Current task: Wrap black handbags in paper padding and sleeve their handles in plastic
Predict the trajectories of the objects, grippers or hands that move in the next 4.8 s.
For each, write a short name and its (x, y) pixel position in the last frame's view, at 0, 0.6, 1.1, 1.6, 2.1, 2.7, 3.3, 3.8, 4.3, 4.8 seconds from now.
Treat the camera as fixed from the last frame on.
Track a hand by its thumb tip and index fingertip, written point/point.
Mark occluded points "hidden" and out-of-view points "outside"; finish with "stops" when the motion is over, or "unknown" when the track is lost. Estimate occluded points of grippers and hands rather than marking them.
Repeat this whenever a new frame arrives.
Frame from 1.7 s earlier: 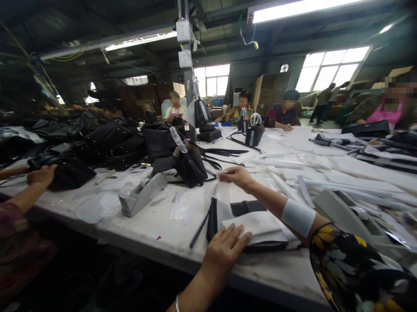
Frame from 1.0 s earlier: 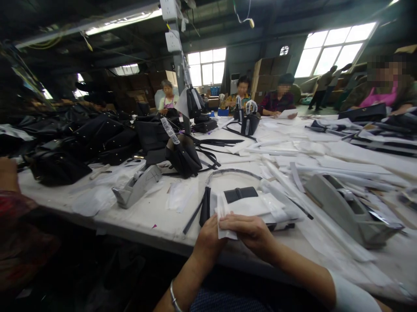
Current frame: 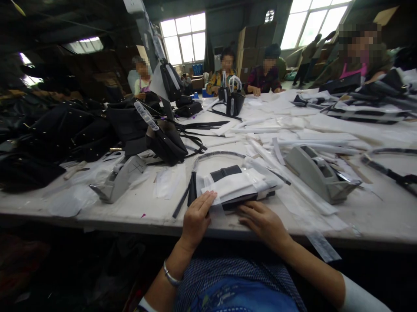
clear plastic strip: (214, 198) (222, 216) (223, 228) (224, 231) (223, 228) (224, 228) (223, 233) (221, 206) (212, 196) (214, 193)
left hand: (201, 213)/(217, 193) (206, 207)/(217, 191) (206, 209)/(219, 194) (210, 208)/(220, 195) (215, 211)/(219, 195) (211, 207)/(219, 198) (211, 207)/(219, 197) (214, 208)/(219, 199) (209, 206)/(214, 198) (209, 203)/(215, 191)
right hand: (242, 216)/(238, 207) (230, 229)/(229, 230) (229, 254)/(227, 265) (240, 252)/(241, 257) (222, 202)/(219, 199) (232, 212)/(220, 207) (229, 242)/(220, 240) (230, 201)/(215, 203) (212, 187)/(215, 188) (219, 176)/(220, 173)

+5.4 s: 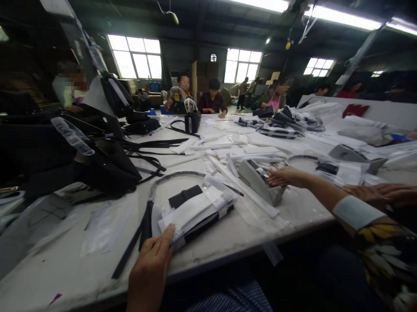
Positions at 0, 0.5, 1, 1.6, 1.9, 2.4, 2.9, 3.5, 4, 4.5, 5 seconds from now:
clear plastic strip: (169, 224) (170, 223) (169, 225) (172, 229) (172, 230) (172, 228) (169, 226) (169, 222) (169, 223) (172, 223) (169, 234)
left hand: (166, 244)/(173, 225) (166, 244)/(174, 225) (166, 243)/(171, 225) (166, 251)/(170, 225) (169, 251)/(169, 225) (165, 241)/(171, 229) (167, 239)/(172, 228) (166, 242)/(173, 229) (164, 246)/(174, 230) (164, 248)/(173, 231) (175, 254)/(182, 242)
right hand: (271, 166)/(276, 173) (290, 169)/(287, 178) (289, 201)/(287, 202) (197, 221)/(201, 223) (173, 220)/(176, 220) (173, 223)/(173, 217) (166, 219)/(167, 205) (161, 202)/(163, 199) (153, 204)/(168, 206) (155, 217)/(167, 210) (150, 212)/(164, 206)

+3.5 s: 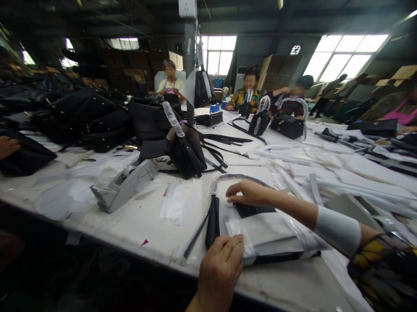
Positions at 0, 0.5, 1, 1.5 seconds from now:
black handbag wrapped in white paper: (262, 231) (258, 230) (260, 234) (270, 241)
clear plastic strip: (237, 229) (235, 230) (237, 231) (246, 248)
left hand: (237, 252)/(247, 243) (232, 254)/(246, 244) (229, 255)/(244, 244) (252, 277)/(263, 270)
right hand: (228, 202)/(227, 198) (220, 200)/(229, 208) (222, 215)/(228, 211) (231, 214)/(237, 211)

